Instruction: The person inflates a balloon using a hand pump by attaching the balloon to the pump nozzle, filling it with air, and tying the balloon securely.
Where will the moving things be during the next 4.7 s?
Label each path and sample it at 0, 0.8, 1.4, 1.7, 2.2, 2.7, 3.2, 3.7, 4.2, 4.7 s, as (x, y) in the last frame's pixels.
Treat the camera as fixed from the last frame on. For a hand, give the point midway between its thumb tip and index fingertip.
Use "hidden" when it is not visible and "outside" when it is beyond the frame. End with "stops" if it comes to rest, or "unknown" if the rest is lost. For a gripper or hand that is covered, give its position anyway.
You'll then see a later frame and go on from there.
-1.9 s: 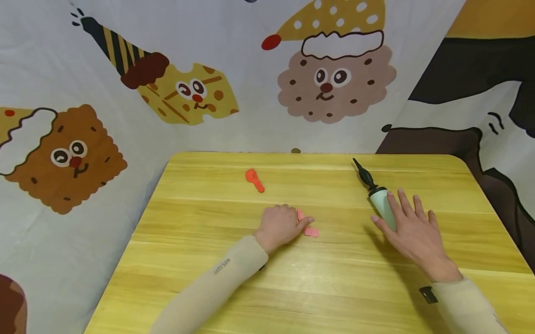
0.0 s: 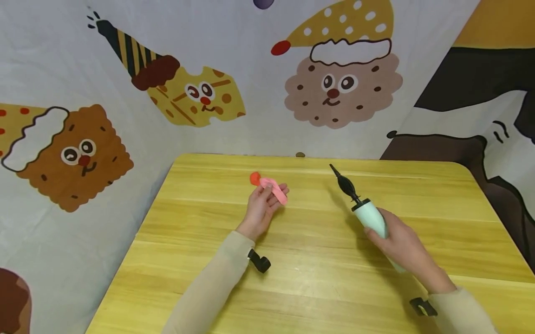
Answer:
pink balloon: (274, 188) (271, 183) (269, 181) (267, 182) (267, 184) (268, 183) (266, 182) (265, 182) (272, 183) (273, 181)
mint green hand pump with black nozzle: (370, 219) (342, 238) (340, 236) (337, 234) (334, 234) (334, 233) (333, 233) (332, 231) (329, 230) (326, 231)
right hand: (373, 220) (341, 241) (339, 237) (336, 237) (333, 237) (332, 234) (333, 234) (334, 232) (330, 231) (326, 231)

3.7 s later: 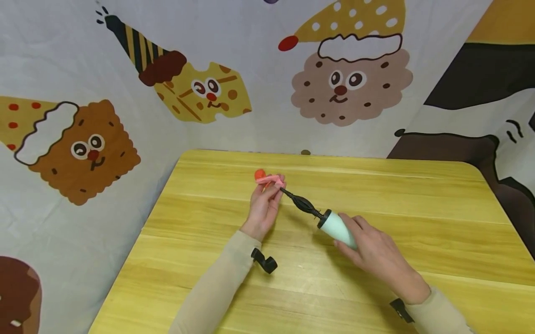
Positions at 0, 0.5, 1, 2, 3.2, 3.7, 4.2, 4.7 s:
pink balloon: (271, 179) (278, 180) (279, 179) (283, 177) (284, 177) (279, 177) stops
mint green hand pump with black nozzle: (338, 229) (335, 228) (331, 229) (324, 227) stops
left hand: (277, 180) (286, 182) (289, 182) (290, 178) (295, 179) (291, 183) (291, 179) (294, 187)
right hand: (339, 231) (335, 229) (331, 229) (322, 226) (324, 224) (322, 225) stops

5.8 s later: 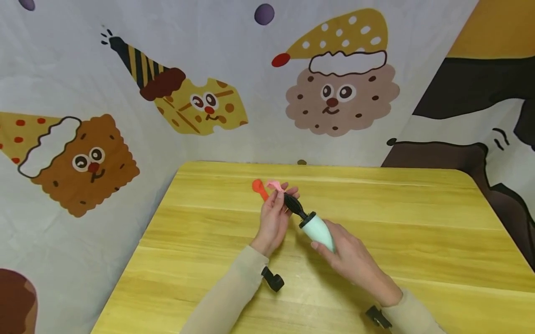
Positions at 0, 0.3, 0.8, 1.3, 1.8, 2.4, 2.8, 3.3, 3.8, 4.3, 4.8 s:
pink balloon: (275, 186) (275, 189) (271, 188) (274, 189) (270, 192) (263, 192) (265, 191) (263, 193) (263, 192) (238, 175) (239, 175)
mint green hand pump with black nozzle: (318, 233) (319, 234) (318, 234) (316, 233) (312, 237) (307, 238) (310, 236) (306, 239) (305, 238) (306, 244) (301, 245)
left hand: (287, 188) (283, 190) (283, 188) (284, 191) (280, 194) (274, 194) (276, 193) (273, 196) (272, 196) (253, 186) (254, 188)
right hand: (317, 233) (318, 234) (317, 233) (315, 233) (310, 236) (308, 238) (309, 236) (306, 238) (305, 239) (313, 258) (307, 256)

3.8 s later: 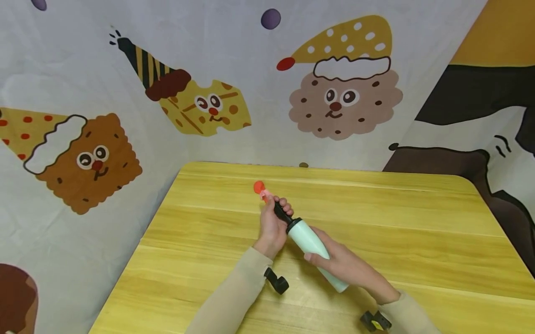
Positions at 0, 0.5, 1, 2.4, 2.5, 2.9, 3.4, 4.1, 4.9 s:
pink balloon: (265, 194) (240, 176) (242, 176) (231, 171) (222, 170) (232, 176) (234, 171) (235, 177) (222, 176)
mint green hand pump with black nozzle: (307, 240) (307, 246) (303, 247) (291, 238) (295, 244) (293, 245) (289, 235) (293, 243) (294, 249)
left hand: (275, 197) (255, 187) (257, 189) (246, 185) (239, 183) (248, 190) (249, 186) (252, 192) (237, 190)
right hand: (307, 241) (315, 260) (308, 258) (298, 251) (304, 256) (300, 256) (295, 247) (297, 253) (303, 260)

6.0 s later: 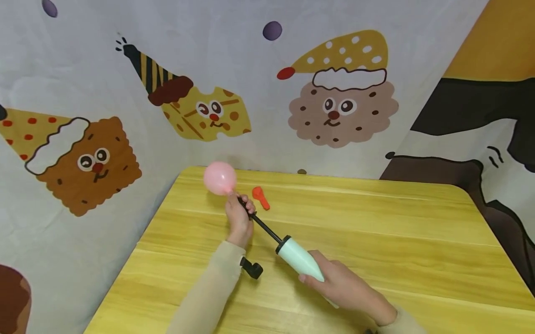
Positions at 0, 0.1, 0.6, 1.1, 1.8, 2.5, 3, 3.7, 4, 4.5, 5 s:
pink balloon: (220, 178) (221, 181) (235, 185) (218, 177) (234, 186) (230, 183) (217, 177) (229, 183) (228, 183) (220, 180) (225, 182)
mint green hand pump with black nozzle: (293, 254) (293, 253) (285, 244) (292, 252) (283, 242) (286, 245) (283, 245) (285, 244) (282, 243) (290, 249) (284, 241)
left hand: (236, 194) (240, 195) (254, 202) (237, 193) (251, 201) (249, 201) (238, 194) (249, 201) (247, 199) stops
right hand: (303, 268) (300, 266) (289, 252) (301, 264) (288, 252) (291, 256) (290, 255) (289, 254) (288, 252) (297, 260) (292, 251)

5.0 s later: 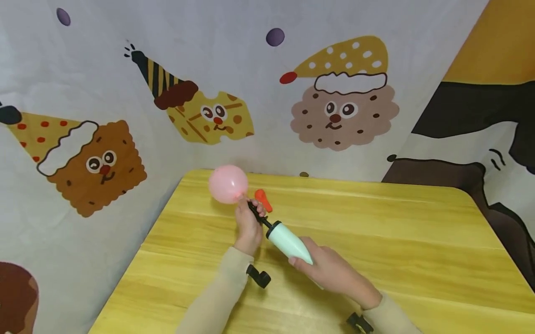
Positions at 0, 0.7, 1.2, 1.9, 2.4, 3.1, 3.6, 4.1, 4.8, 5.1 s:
pink balloon: (228, 184) (233, 183) (222, 178) (237, 183) (218, 179) (235, 182) (223, 180) (236, 184) (220, 183) (234, 186)
mint green hand pump with black nozzle: (287, 242) (289, 244) (291, 248) (287, 243) (292, 250) (287, 243) (297, 253) (288, 244) (294, 255) (287, 249)
left hand: (248, 198) (254, 201) (245, 196) (260, 205) (240, 194) (256, 202) (242, 197) (258, 204) (240, 199) (253, 207)
right hand: (294, 252) (295, 253) (299, 258) (291, 252) (300, 261) (292, 251) (305, 262) (291, 250) (303, 264) (291, 255)

